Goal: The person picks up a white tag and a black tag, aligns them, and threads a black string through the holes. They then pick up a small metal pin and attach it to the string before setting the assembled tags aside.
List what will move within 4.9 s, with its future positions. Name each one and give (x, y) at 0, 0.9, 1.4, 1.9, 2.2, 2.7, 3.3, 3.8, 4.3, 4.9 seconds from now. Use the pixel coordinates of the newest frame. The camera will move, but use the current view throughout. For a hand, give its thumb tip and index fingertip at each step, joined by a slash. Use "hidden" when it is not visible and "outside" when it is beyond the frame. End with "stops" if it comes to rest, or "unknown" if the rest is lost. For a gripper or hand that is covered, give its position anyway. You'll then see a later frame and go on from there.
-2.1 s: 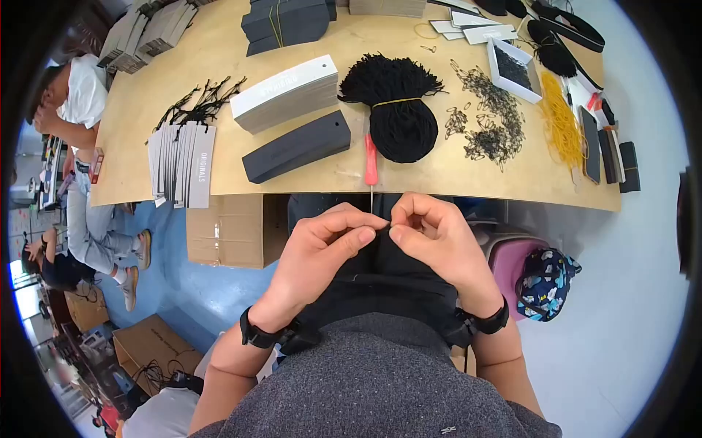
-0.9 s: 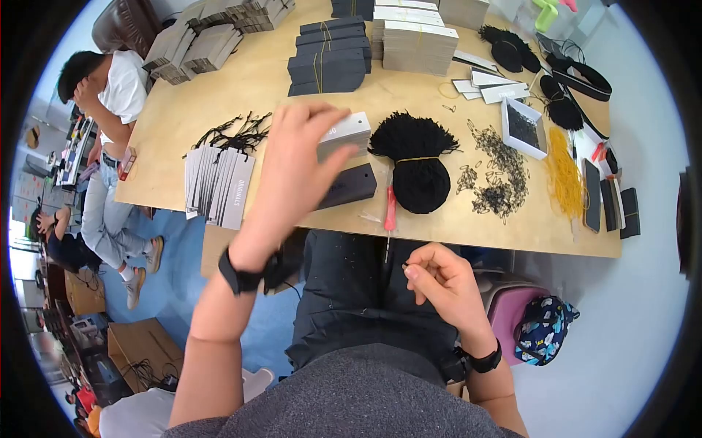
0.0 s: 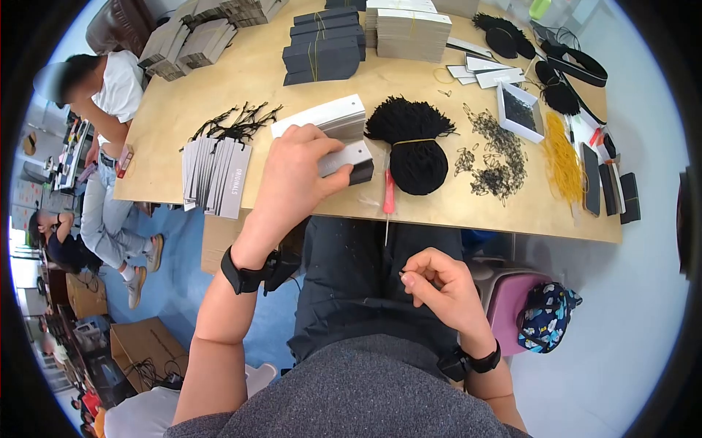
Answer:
white paper tag: (335, 161) (372, 242) (376, 262) (363, 275) (355, 263) (359, 258) (355, 272) (253, 208) (237, 168) (241, 182)
black string: (401, 273) (388, 256) (390, 261) (385, 272) (388, 269) (384, 279) (437, 255) (343, 186) (259, 129) (259, 129)
left hand: (338, 169)/(336, 147) (372, 253)/(375, 229) (371, 265)/(382, 251) (365, 281)/(378, 269) (355, 270)/(368, 258) (362, 268)/(374, 254) (354, 276)/(371, 252) (242, 205)/(245, 163) (227, 173)/(228, 144) (369, 241)/(386, 229)
right hand: (404, 277)/(405, 275) (396, 267)/(397, 266) (399, 268)/(395, 273) (398, 261)/(394, 250) (423, 266)/(410, 287) (380, 281)/(383, 264) (466, 245)/(467, 254) (430, 260)/(408, 252) (437, 233)/(439, 226) (426, 204)/(429, 199)

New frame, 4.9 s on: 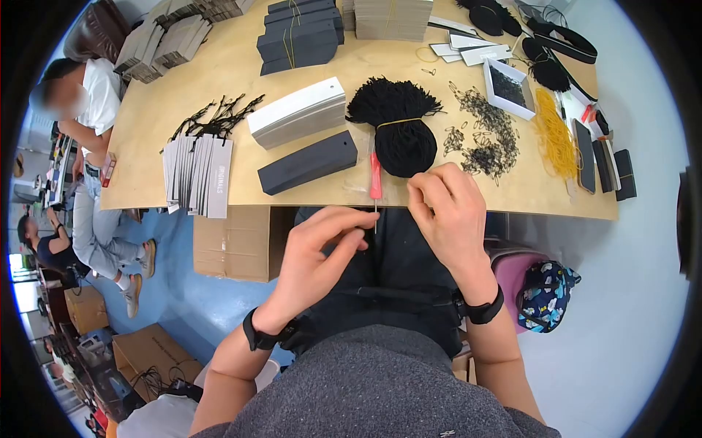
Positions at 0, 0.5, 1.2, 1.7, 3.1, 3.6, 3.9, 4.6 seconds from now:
black string: (409, 180) (408, 179) (383, 200) (391, 229) (392, 241) (380, 237) (379, 235) (377, 230)
small metal pin: hidden hidden hidden hidden hidden hidden (477, 175) (394, 231)
left hand: (356, 231)/(374, 216) (373, 226)/(386, 212) (380, 206)/(398, 209) (379, 235)/(393, 227) (385, 246)/(388, 248) (372, 236)/(377, 238) (371, 234)/(375, 236) (368, 227)/(375, 228)
right hand: (416, 187)/(418, 182) (414, 188)/(417, 181) (379, 283)/(383, 270) (404, 238)/(403, 234) (400, 245)/(404, 237) (467, 194)/(468, 186) (482, 179)/(486, 177) (400, 223)/(394, 243)

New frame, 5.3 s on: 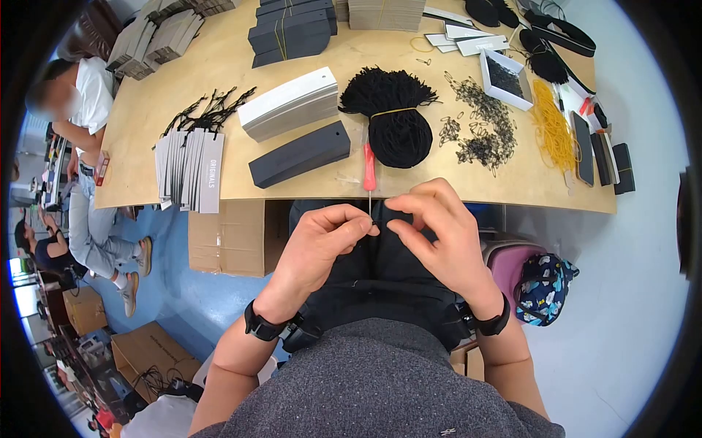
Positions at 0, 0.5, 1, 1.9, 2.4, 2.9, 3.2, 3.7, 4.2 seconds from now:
black string: (374, 224) (375, 232) (387, 228) (379, 244) (380, 231) (388, 230) (395, 230) (397, 227) (381, 229)
small metal pin: (385, 201) (396, 208) (390, 225) (379, 255) hidden hidden hidden hidden hidden
left hand: (364, 221)/(371, 222) (363, 228)/(372, 230) (374, 241)/(381, 232) (374, 242)/(382, 242) (373, 234)/(375, 232) (374, 239)/(379, 229) (375, 239)/(385, 231) (338, 230)/(345, 223) (338, 188)/(345, 159)
right hand: (394, 224)/(398, 206) (403, 220)/(410, 213) (389, 245)/(396, 242) (393, 251)/(393, 239) (390, 245)/(395, 232) (395, 237)/(401, 231) (403, 238)/(408, 230) (445, 235)/(447, 224) (386, 229)/(385, 232)

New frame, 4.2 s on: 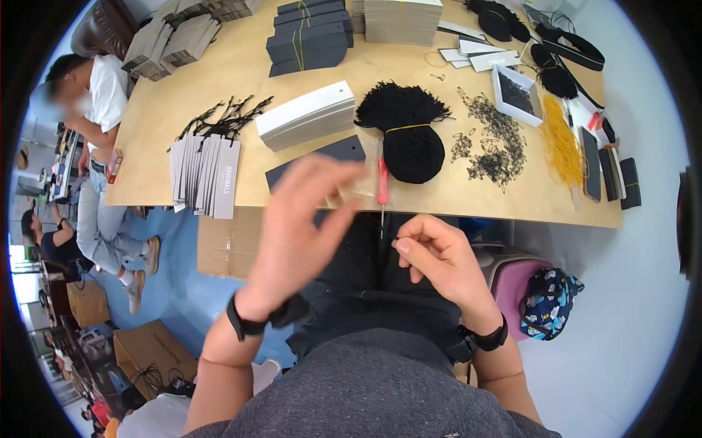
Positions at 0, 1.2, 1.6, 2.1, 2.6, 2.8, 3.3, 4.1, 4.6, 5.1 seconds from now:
white paper tag: (304, 104) (324, 155) (351, 240) (368, 239) (368, 244) (357, 238) (371, 241) (361, 263) (358, 261) (361, 255)
black paper tag: (332, 151) (352, 163) hidden hidden hidden hidden hidden hidden hidden hidden
black string: (393, 242) (398, 268) (421, 256) (390, 254) (399, 255) (388, 272) (384, 263) (380, 268) (387, 262) (378, 273)
left hand: (354, 202)/(361, 174) (327, 165)/(325, 140) (350, 251)/(352, 226) (362, 251)/(368, 223) (362, 253)/(369, 234) (355, 244)/(357, 231) (367, 247)/(377, 234) (365, 269)/(373, 258) (358, 270)/(369, 257) (364, 261)/(374, 245)
right hand: (398, 242)/(396, 246) (402, 267)/(404, 271) (427, 253)/(428, 255) (402, 261)/(402, 264) (408, 255)/(409, 258) (397, 271)/(396, 276) (396, 268)/(395, 273) (393, 266)/(384, 266) (397, 253)/(390, 267) (375, 276)/(379, 261)

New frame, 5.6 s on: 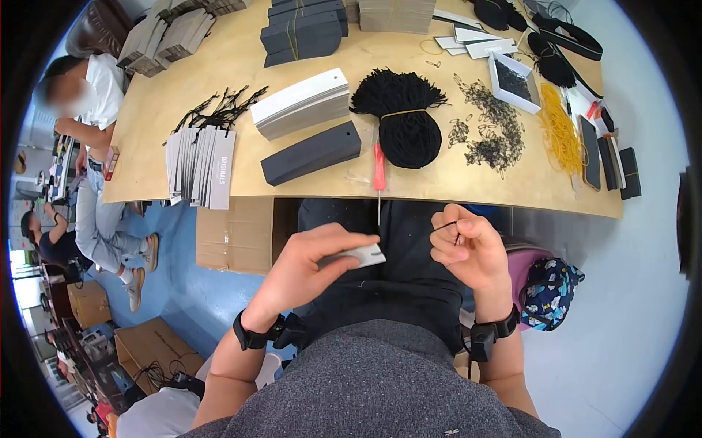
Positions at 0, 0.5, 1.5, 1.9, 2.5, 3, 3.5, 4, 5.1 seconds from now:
white paper tag: (355, 256) (233, 150) (225, 171) stops
black string: (440, 228) (359, 177) (236, 113) (236, 113) (236, 113) hidden hidden hidden hidden
black string: hidden hidden (401, 187) (398, 188) (402, 218) (390, 219) (399, 225) (399, 237) (417, 211)
left hand: (354, 264)/(373, 241) (225, 140)/(225, 97) (368, 203)/(391, 200) (386, 181)/(406, 183) (386, 217)/(402, 221) (374, 211)/(394, 214) (391, 228)/(398, 228) (394, 240)/(394, 238) (411, 211)/(411, 210)
right hand: (459, 223)/(464, 234) (444, 230)/(411, 221) (402, 211)/(407, 204) (380, 291)/(378, 280) (413, 226)/(414, 210) (403, 245)/(407, 238) (406, 233)/(414, 222) (436, 213)/(441, 207) (439, 204)/(429, 222)

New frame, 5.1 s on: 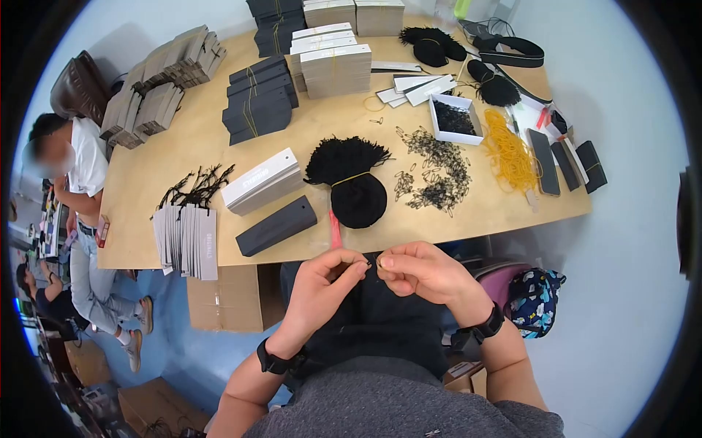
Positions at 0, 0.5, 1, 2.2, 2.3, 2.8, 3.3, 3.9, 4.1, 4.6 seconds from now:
black string: (369, 265) (364, 265) (354, 271) (349, 287) (348, 288) (348, 279) (344, 273) (363, 273) (366, 275) (340, 279)
left hand: (362, 266)/(364, 265) (357, 266)/(361, 264) (346, 272)/(352, 267) (344, 289)/(350, 283) (343, 289)/(347, 284) (340, 284)/(340, 280) (341, 279)/(342, 274) (341, 286)/(351, 273) (328, 286)/(337, 275) (338, 284)/(342, 261)
right hand: (384, 257)/(379, 273) (372, 273)/(373, 279) (377, 267)/(380, 259) (361, 289)/(348, 277) (361, 294)/(347, 279) (359, 281)/(357, 271) (351, 281)/(353, 275) (373, 275)/(378, 269) (394, 271)/(399, 268) (346, 295)/(339, 257)

